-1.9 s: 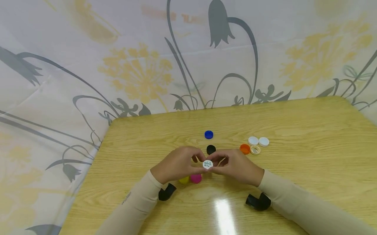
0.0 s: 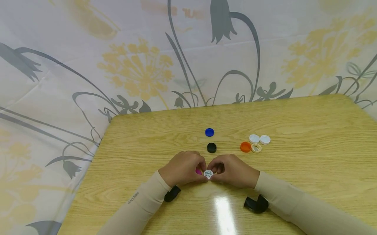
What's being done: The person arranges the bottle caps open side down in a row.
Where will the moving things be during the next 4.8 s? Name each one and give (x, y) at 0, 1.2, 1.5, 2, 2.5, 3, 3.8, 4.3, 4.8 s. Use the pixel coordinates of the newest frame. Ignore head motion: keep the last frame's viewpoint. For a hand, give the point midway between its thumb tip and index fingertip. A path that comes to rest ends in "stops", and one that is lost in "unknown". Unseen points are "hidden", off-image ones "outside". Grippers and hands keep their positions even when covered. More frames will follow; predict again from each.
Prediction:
left hand: (207, 176) (205, 169) (204, 156) (206, 148) (209, 151) (211, 154) (212, 154) (211, 152) (210, 147)
right hand: (210, 175) (211, 172) (211, 162) (214, 147) (215, 148) (215, 149) (215, 151) (214, 152) (212, 146)

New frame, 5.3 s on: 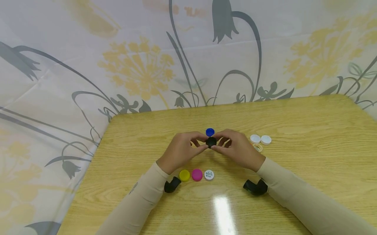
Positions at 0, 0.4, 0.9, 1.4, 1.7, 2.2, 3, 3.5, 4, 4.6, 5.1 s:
black bottle cap: (211, 142) (212, 140) (211, 140) (211, 141) (211, 141) (211, 142) (212, 144) (214, 148) (217, 155) (219, 163) (220, 168)
left hand: (210, 144) (210, 142) (210, 140) (210, 140) (210, 140) (211, 143) (212, 145) (213, 149) (215, 155) (218, 164) (219, 170)
right hand: (212, 144) (213, 142) (213, 142) (212, 143) (212, 142) (213, 142) (214, 144) (216, 149) (219, 157) (222, 163) (222, 170)

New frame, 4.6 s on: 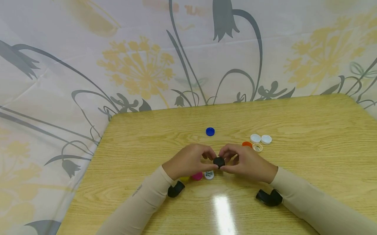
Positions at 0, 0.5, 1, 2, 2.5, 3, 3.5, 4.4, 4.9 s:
black bottle cap: (219, 163) (220, 168) (220, 171) (220, 173) stops
left hand: (218, 164) (219, 170) (220, 173) (219, 175) (220, 175) (220, 176) (211, 157) (210, 133) (210, 132)
right hand: (222, 163) (222, 169) (222, 173) (223, 175) (223, 175) (224, 176) (224, 161) (216, 133) (214, 132)

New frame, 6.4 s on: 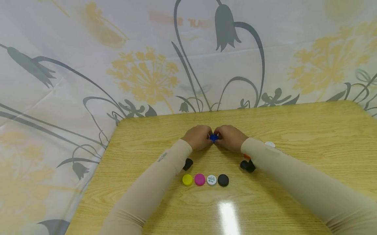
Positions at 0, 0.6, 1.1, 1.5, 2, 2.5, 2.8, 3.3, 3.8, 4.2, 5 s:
blue bottle cap: (214, 138) (214, 130) (214, 129) (213, 129) (213, 131) (216, 129) (217, 131) (224, 136) (235, 156) (237, 169) (238, 178)
left hand: (214, 138) (215, 131) (214, 130) (213, 132) (213, 133) (216, 131) (218, 133) (224, 139) (234, 159) (236, 170) (237, 179)
right hand: (215, 139) (216, 132) (216, 131) (215, 131) (216, 131) (218, 131) (219, 132) (226, 138) (237, 158) (239, 172) (240, 181)

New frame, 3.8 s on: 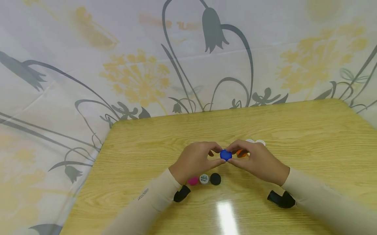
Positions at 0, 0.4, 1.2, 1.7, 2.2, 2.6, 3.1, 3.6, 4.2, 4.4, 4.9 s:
blue bottle cap: (226, 155) (228, 167) (229, 176) (228, 178) stops
left hand: (225, 157) (227, 168) (228, 178) (228, 178) (227, 179) (227, 180) (227, 179) (227, 177) (234, 163) (238, 159) (240, 154)
right hand: (228, 157) (229, 170) (231, 178) (231, 179) (230, 179) (230, 179) (231, 179) (230, 178) (240, 161) (241, 155) (242, 150)

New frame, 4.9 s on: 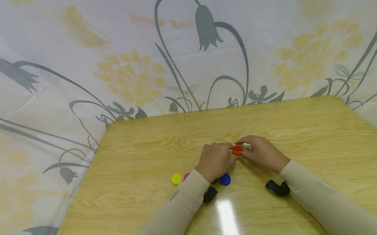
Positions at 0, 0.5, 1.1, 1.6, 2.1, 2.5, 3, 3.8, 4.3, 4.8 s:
orange bottle cap: (237, 150) (237, 150) (237, 151) (236, 148) (236, 142) stops
left hand: (236, 153) (234, 156) (234, 156) (234, 153) (234, 144) (233, 140) stops
right hand: (238, 149) (239, 150) (238, 151) (238, 148) (238, 144) stops

